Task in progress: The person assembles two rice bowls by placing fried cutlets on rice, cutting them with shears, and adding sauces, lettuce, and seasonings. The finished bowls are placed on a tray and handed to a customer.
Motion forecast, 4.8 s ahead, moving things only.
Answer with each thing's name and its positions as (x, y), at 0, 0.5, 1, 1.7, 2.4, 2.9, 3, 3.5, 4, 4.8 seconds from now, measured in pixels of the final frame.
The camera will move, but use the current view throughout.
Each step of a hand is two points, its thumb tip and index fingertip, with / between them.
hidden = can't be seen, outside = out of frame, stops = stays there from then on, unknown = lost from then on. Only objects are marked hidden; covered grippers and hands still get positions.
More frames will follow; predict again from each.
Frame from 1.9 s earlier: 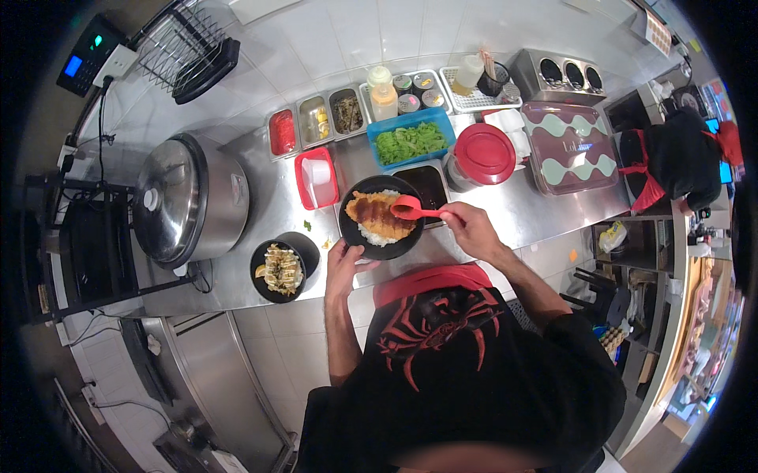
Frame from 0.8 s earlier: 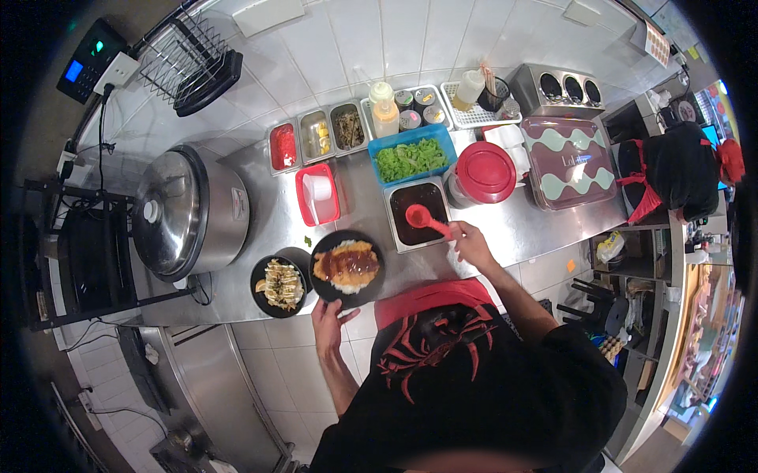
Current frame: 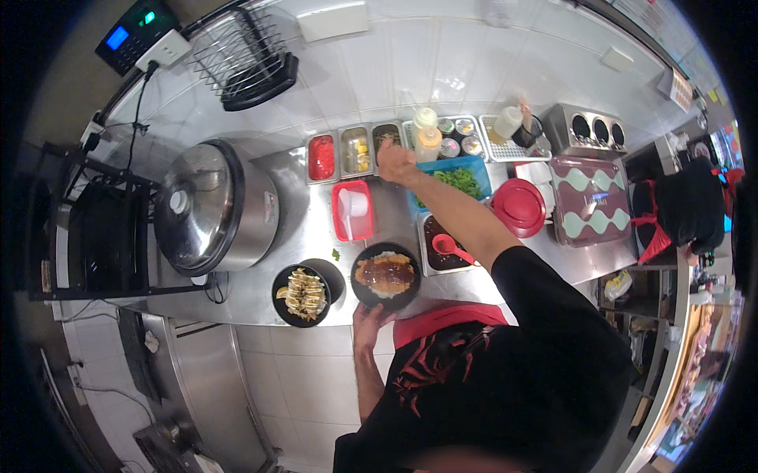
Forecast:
black bowl with brown-sauced cutlet on rice: (385, 277) (372, 282) (379, 261) (411, 213) (422, 207) (419, 208) (418, 207) (417, 206) (422, 214) (399, 235)
metal tongs: (386, 138) (382, 135) (425, 143) (493, 161) (442, 220) (452, 213) (440, 209) (437, 234) (415, 225) (461, 177)
portion of green lettuce: hidden hidden hidden (471, 162) (419, 227) (421, 229) (420, 227) (417, 231) (421, 240) (398, 259)
left hand: (380, 306)/(377, 295) (371, 315)/(364, 299) (374, 295)/(365, 276) (401, 245)/(390, 232) (414, 243)/(404, 224) (412, 244)/(401, 224) (413, 244)/(400, 224) (411, 243)/(397, 223) (418, 252)/(403, 236) (394, 274)/(380, 252)
right hand: (382, 160)/(389, 143) (402, 151)/(407, 150) (481, 187)/(478, 185) (508, 163)/(510, 161) (462, 228)/(458, 220) (480, 222)/(476, 209) (463, 218)/(459, 206) (469, 237)/(467, 227) (444, 235)/(441, 225) (480, 184)/(483, 175)

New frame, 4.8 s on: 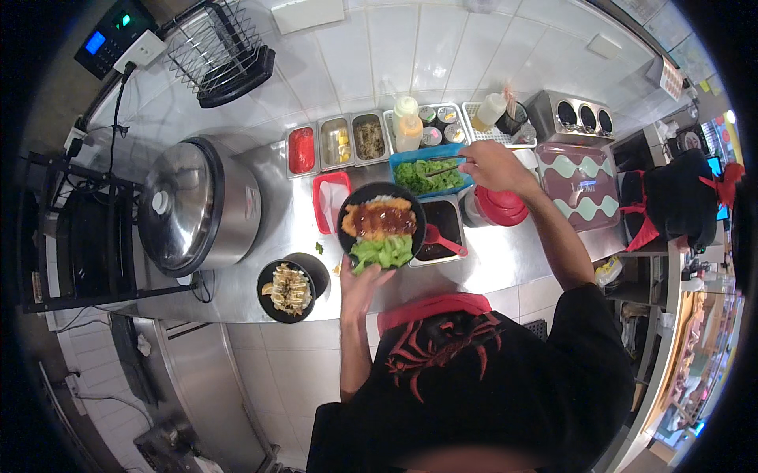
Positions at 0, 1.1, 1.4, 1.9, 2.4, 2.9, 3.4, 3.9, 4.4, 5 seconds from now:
black bowl with brown-sauced cutlet on rice: (381, 226) (371, 272) stops
metal tongs: (443, 166) (444, 182) stops
portion of green lettuce: (381, 251) (376, 291) stops
squeeze bottle of orange sauce: (407, 132) (413, 186) (408, 271) (423, 290) (403, 295) (408, 284) (411, 276) (383, 274) (408, 164) (412, 130)
left hand: (376, 266)/(362, 245) (352, 306)/(350, 305) (357, 303)/(354, 303) (345, 311)/(339, 307) (345, 316)/(342, 304) (354, 305)/(351, 304) (340, 307)/(333, 304) (300, 324)/(290, 325) (300, 322)/(289, 316) (302, 311)/(291, 304)
right hand: (462, 172)/(465, 162) (412, 185)/(411, 144) (395, 282)/(385, 249) (414, 306)/(409, 289) (396, 314)/(386, 287) (394, 304)/(390, 274) (403, 293)/(397, 267) (377, 298)/(370, 271) (391, 167)/(396, 140) (406, 125)/(422, 105)

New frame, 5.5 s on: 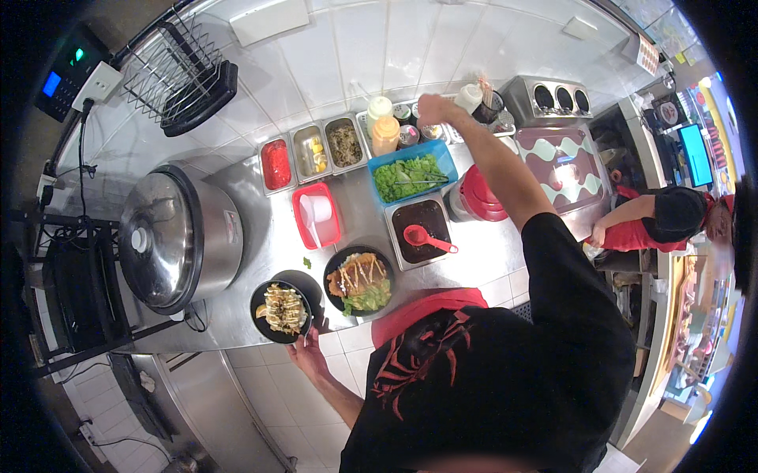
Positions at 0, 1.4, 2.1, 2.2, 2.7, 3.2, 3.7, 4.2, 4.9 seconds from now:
black bowl with brown-sauced cutlet on rice: (359, 280) (359, 280) (359, 280) (359, 280) (359, 280) (357, 275) (448, 298) (610, 162) (597, 145)
black bowl with mayo-topped cutlet and lemon: (281, 311) (283, 323) (283, 323) (282, 319) (282, 316) (276, 323) (417, 266) (609, 142) (592, 177)
portion of green lettuce: (367, 299) (367, 299) (367, 299) (367, 299) (367, 299) (363, 293) (460, 320) (611, 177) (599, 154)
metal-topped seasoning shaker: (423, 112) (368, 298) (368, 278) (372, 266) (421, 122) (422, 106) stops
left hand: (300, 335)/(287, 328) (304, 344)/(293, 337) (304, 343)/(291, 337) (302, 339)/(291, 334) (302, 338)/(292, 332) (289, 353)/(288, 346) (372, 372)/(356, 347) (606, 177)/(599, 160) (583, 188)/(572, 184)
right hand: (420, 123)/(425, 108) (378, 317)/(352, 317) (374, 302)/(350, 289) (377, 291)/(359, 266) (407, 144)/(426, 121) (390, 284)/(401, 288) (510, 273)/(506, 288) (632, 176)/(626, 183) (618, 162)/(610, 168)

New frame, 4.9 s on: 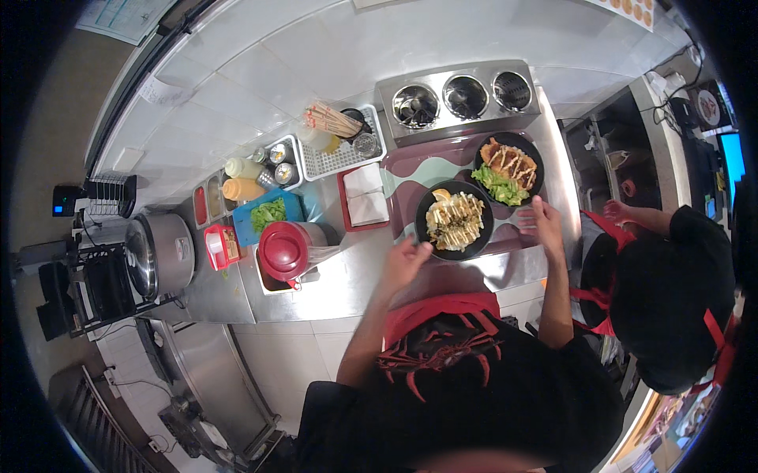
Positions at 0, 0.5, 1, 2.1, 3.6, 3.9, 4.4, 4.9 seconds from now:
white paper napkin: (364, 181) (364, 174) (363, 177) (429, 172) (422, 173) (413, 170) stops
metal spoon: hidden hidden hidden (416, 105) (416, 168) (409, 183) stops
metal fork: hidden hidden hidden hidden hidden hidden (531, 84) (554, 85)
left hand: (422, 246)/(417, 236) (370, 187)/(368, 176) (352, 179)/(350, 175) (419, 127)/(418, 113) (408, 212)/(412, 200) (413, 227)/(406, 214) (424, 236)/(419, 225) (396, 219)/(388, 212)
right hand: (535, 198)/(525, 205) (535, 200)/(531, 198) (524, 209)/(520, 208) (485, 120)/(484, 112) (439, 171)/(437, 170) (427, 169)/(424, 166) (514, 104)/(516, 99) (556, 86)/(555, 81)

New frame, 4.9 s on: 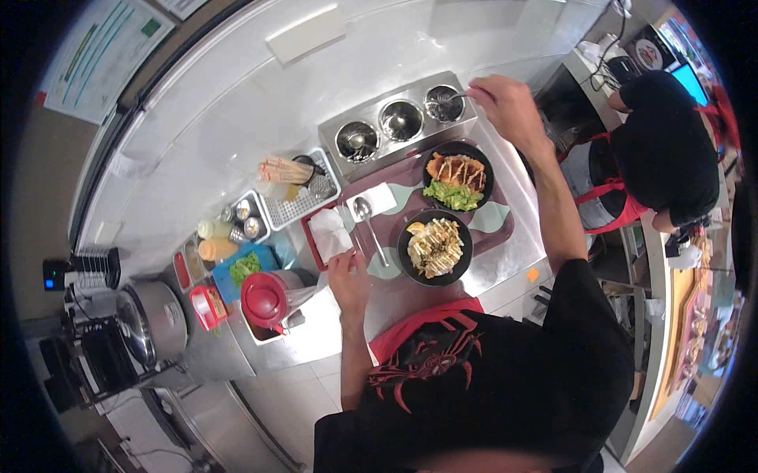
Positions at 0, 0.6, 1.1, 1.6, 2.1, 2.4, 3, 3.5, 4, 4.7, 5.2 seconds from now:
black bowl with brown-sauced cutlet on rice: (457, 176) (457, 176) (457, 176) (457, 176) (457, 176) (457, 176) (457, 176) (475, 191) (518, 253) (542, 449) outside
black bowl with mayo-topped cutlet and lemon: (435, 247) (435, 247) (435, 247) (435, 247) (435, 247) (435, 247) (435, 247) (436, 252) (452, 304) (505, 463) outside
portion of green lettuce: (452, 195) (452, 195) (452, 195) (452, 195) (452, 195) (452, 195) (452, 195) (464, 205) (503, 264) (533, 451) outside
maroon and mint patterned tray: (426, 214) (426, 214) (426, 214) (429, 216) (433, 214) (431, 215) (430, 215) (436, 212) (469, 248) (519, 447) outside
white paper napkin: (372, 202) (372, 202) (372, 202) (372, 202) (372, 202) (372, 202) (372, 202) (382, 190) (441, 210) (549, 415) (568, 458)
metal spoon: (371, 225) (367, 230) (365, 231) (362, 216) (368, 214) (368, 214) (368, 214) (378, 198) (441, 231) (541, 449) outside
metal fork: (454, 97) (357, 293) (361, 251) (380, 217) (413, 213) (413, 213) (413, 213) (442, 212) (495, 326) outside outside
left hand: (360, 254)/(351, 249) (387, 238)/(389, 239) (388, 244)/(385, 244) (394, 228)/(383, 228) (411, 207)/(406, 205) (430, 184)/(427, 183) (392, 186)/(385, 185) (365, 238)/(366, 244) (389, 261)/(378, 246) (526, 429)/(518, 426) (558, 465)/(550, 462)
right hand: (476, 92)/(475, 87) (401, 284)/(394, 265) (482, 246)/(486, 233) (504, 221)/(515, 218) (502, 220)/(514, 222) (502, 217)/(513, 219) (506, 216)/(513, 225) (509, 255)/(512, 254) (506, 339)/(519, 325) outside outside

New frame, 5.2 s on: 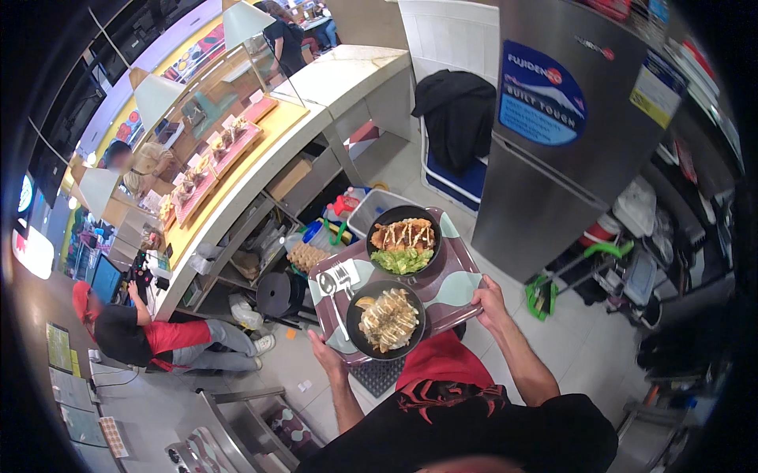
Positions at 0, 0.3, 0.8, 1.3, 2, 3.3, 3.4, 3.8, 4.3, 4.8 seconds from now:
black bowl with brown-sauced cutlet on rice: (404, 241) (406, 161) (372, 61) (347, 49) (326, 48) hidden hidden hidden hidden hidden
black bowl with mayo-topped cutlet and lemon: (386, 319) (396, 219) (372, 92) (350, 67) (327, 61) hidden hidden hidden hidden hidden
portion of green lettuce: (403, 259) (406, 177) (374, 69) (349, 54) (327, 52) hidden hidden hidden hidden hidden
maroon and mint patterned tray: (396, 286) (397, 196) (367, 87) (345, 65) (326, 61) hidden hidden hidden hidden hidden
white paper napkin: (338, 278) (349, 203) (334, 97) (321, 77) (303, 72) hidden hidden hidden hidden hidden
metal spoon: (333, 299) (344, 204) (330, 90) (320, 68) (304, 62) hidden hidden hidden hidden hidden
metal fork: (347, 289) (355, 154) (329, 60) (319, 43) (305, 39) hidden hidden hidden hidden hidden
left hand: (309, 334)/(333, 329) (326, 241)/(338, 242) (330, 110)/(328, 119) (325, 78)/(320, 87) (303, 74)/(304, 81) (553, 303)/(551, 295) (565, 300)/(563, 292) (571, 300)/(569, 289) (524, 404)/(525, 391) outside
right hand: (471, 297)/(471, 279) (467, 198)/(463, 184) (423, 80)/(417, 75) (386, 55)/(389, 55) (356, 59)/(357, 55) (476, 303)/(470, 313) (472, 336)/(465, 346) (465, 311)/(456, 307) (407, 353)/(405, 348) outside

